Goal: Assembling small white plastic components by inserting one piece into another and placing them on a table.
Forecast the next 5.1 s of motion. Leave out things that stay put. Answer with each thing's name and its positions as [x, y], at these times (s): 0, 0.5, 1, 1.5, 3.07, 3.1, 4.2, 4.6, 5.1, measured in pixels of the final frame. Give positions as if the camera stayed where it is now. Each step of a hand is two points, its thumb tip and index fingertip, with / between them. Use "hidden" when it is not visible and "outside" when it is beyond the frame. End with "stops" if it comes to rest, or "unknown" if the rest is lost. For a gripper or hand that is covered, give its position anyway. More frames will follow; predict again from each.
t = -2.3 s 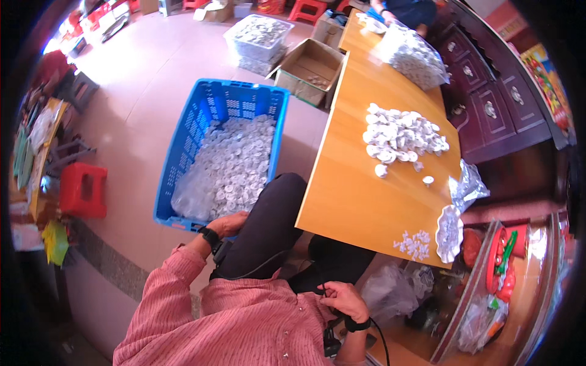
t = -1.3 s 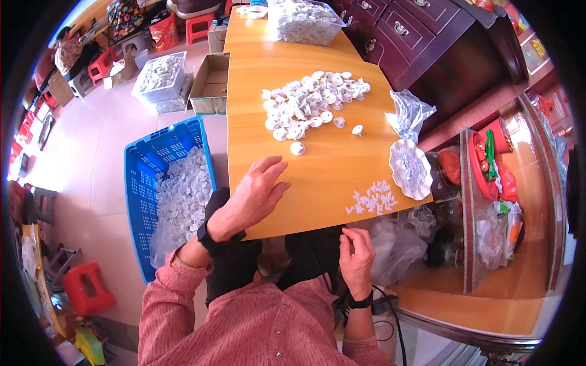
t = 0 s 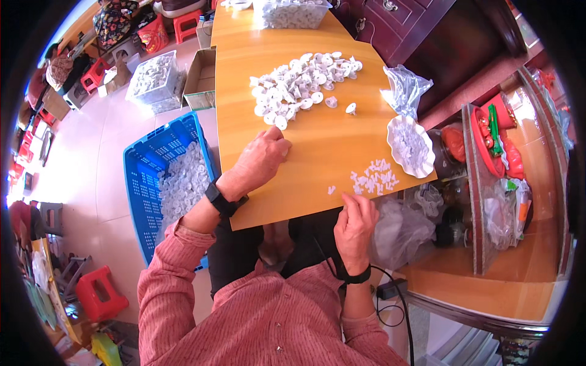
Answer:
white round plastic cap: hidden [282, 184] [289, 210] [289, 212] [296, 217] [296, 217] [291, 213] stops
small white plastic pin: hidden [335, 196] [335, 201] hidden hidden hidden [304, 215] [302, 215] [299, 215]
left hand: [281, 156]/[285, 149] [281, 188]/[284, 177] [287, 211]/[292, 204] [287, 214]/[293, 204] [291, 208]/[297, 210] [291, 209]/[297, 211] [286, 223]/[290, 200] stops
right hand: [345, 210]/[345, 192] [342, 210]/[341, 194] [338, 212]/[340, 201] [331, 210]/[334, 210] [305, 216]/[309, 212] [304, 216]/[308, 213] [305, 221]/[311, 219] [304, 220]/[309, 218] [302, 218]/[307, 216]

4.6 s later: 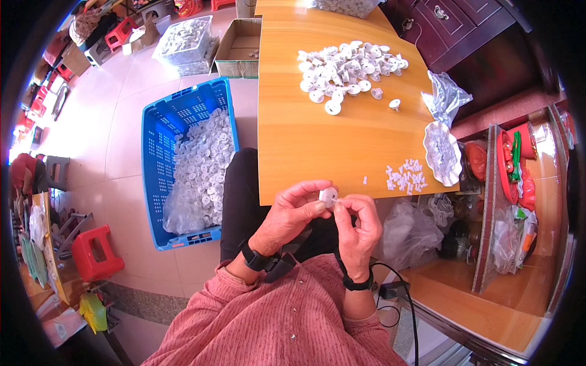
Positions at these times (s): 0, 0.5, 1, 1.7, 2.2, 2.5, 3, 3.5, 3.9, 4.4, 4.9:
white round plastic cap: [328, 197] [327, 197] [327, 198] [326, 203] [327, 202] [327, 201] [324, 200] [214, 152] hidden hidden hidden
white round plastic cap: [332, 107] [332, 107] [332, 107] [332, 107] [332, 107] [332, 107] [332, 107] [332, 107] [332, 107] [333, 108] [324, 132]
small white plastic pin: [365, 180] [365, 180] [365, 180] [365, 180] [365, 180] [365, 180] [365, 180] [365, 180] [365, 180] [365, 180] [359, 193]
left hand: [320, 206]/[326, 182] [321, 203]/[330, 183] [321, 204]/[329, 183] [325, 209]/[331, 194] [326, 208]/[332, 194] [325, 208]/[331, 194] [324, 207]/[330, 193] [203, 153]/[209, 144] [234, 127]/[232, 119] [329, 122]/[335, 100] [324, 134]/[322, 128]
right hand: [337, 206]/[343, 204] [336, 204]/[342, 202] [335, 205]/[341, 204] [334, 207]/[340, 208] [336, 206]/[341, 208] [337, 206]/[341, 207] [335, 204]/[338, 206] [339, 205]/[341, 203] [358, 200]/[359, 196] [359, 204]/[364, 184] [357, 203]/[358, 197]

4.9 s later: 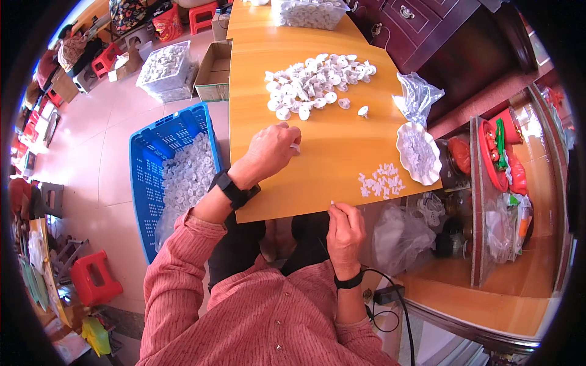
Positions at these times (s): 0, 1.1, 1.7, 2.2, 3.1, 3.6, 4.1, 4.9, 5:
white round plastic cap: [295, 147] [298, 205] [300, 209] [297, 211] [293, 213] [293, 213] [291, 214] [272, 207] [246, 193]
small white plastic pin: [332, 203] [311, 212] [303, 211] hidden hidden hidden hidden hidden hidden
left hand: [294, 149]/[292, 144] [287, 209]/[293, 194] [293, 219]/[297, 198] [295, 219]/[298, 201] [292, 222]/[297, 207] [292, 218]/[297, 206] [291, 219]/[296, 207] [267, 208]/[273, 196] [240, 194]/[245, 183]
right hand: [334, 213]/[334, 207] [318, 215]/[319, 214] [308, 213]/[313, 213] [306, 214]/[311, 214] [302, 216]/[306, 215] [301, 216]/[305, 216] [298, 216]/[302, 216] stops

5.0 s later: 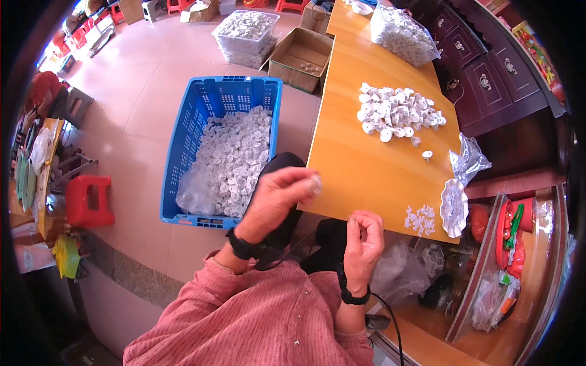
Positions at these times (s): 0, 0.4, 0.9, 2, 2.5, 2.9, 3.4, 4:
white round plastic cap: hidden hidden hidden [357, 172] [356, 189] [357, 189] [357, 199] [346, 201]
white round plastic cap: hidden hidden hidden [374, 178] [377, 196] stops
handful of white plastic caps: hidden hidden [369, 102] [374, 159] [379, 173] stops
left hand: [311, 183]/[316, 174] [243, 132]/[245, 126] [372, 121]/[366, 91] [382, 167]/[390, 153] [382, 173]/[391, 156] [352, 189]/[359, 179] [356, 206]/[363, 193] [353, 208]/[355, 195]
right hand: [352, 220]/[355, 222] [357, 219]/[361, 221] [352, 215]/[356, 215] [356, 204]/[360, 206] [359, 203]/[363, 204] [361, 208]/[365, 208] [367, 216]/[371, 214] [394, 234]/[402, 228]

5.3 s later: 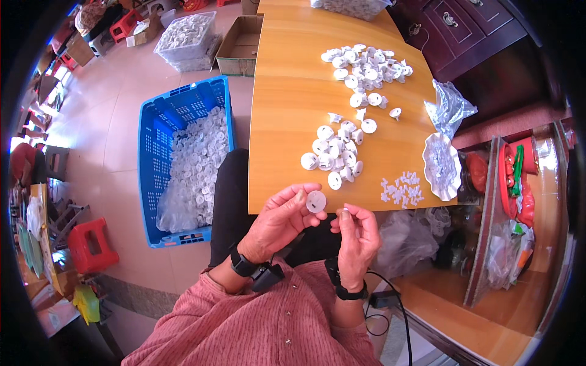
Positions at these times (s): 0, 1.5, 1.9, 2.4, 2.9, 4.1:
white round plastic cap: [316, 201] [325, 214] [325, 214] [323, 214] [322, 215] hidden
small white plastic pin: [346, 210] [331, 214] hidden hidden hidden hidden
left hand: [298, 193]/[317, 185] [315, 223]/[322, 205] [317, 226]/[322, 208] [317, 226]/[321, 210] [317, 226]/[321, 210] [196, 171]/[192, 163]
right hand: [344, 214]/[347, 206] [334, 218]/[334, 217] [332, 219]/[333, 218] [331, 219]/[332, 217] [332, 220]/[332, 221] [322, 218]/[325, 218]

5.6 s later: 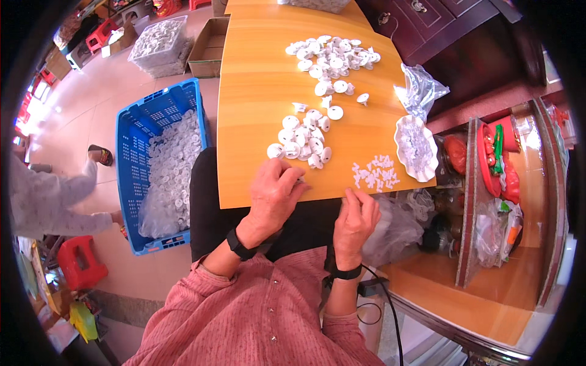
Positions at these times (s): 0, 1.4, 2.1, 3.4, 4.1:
white round plastic cap: [299, 180] [286, 184] [287, 183] [297, 191] [297, 193]
small white plastic pin: hidden hidden [335, 192] [307, 194] [302, 194]
left hand: [303, 185]/[301, 173] [284, 177]/[291, 173] [279, 180]/[291, 169] [285, 194]/[295, 179] [286, 196]/[293, 183]
right hand: [346, 200]/[349, 191] [335, 191]/[335, 187] [337, 194]/[336, 189] [308, 198]/[311, 194] [304, 200]/[307, 196]

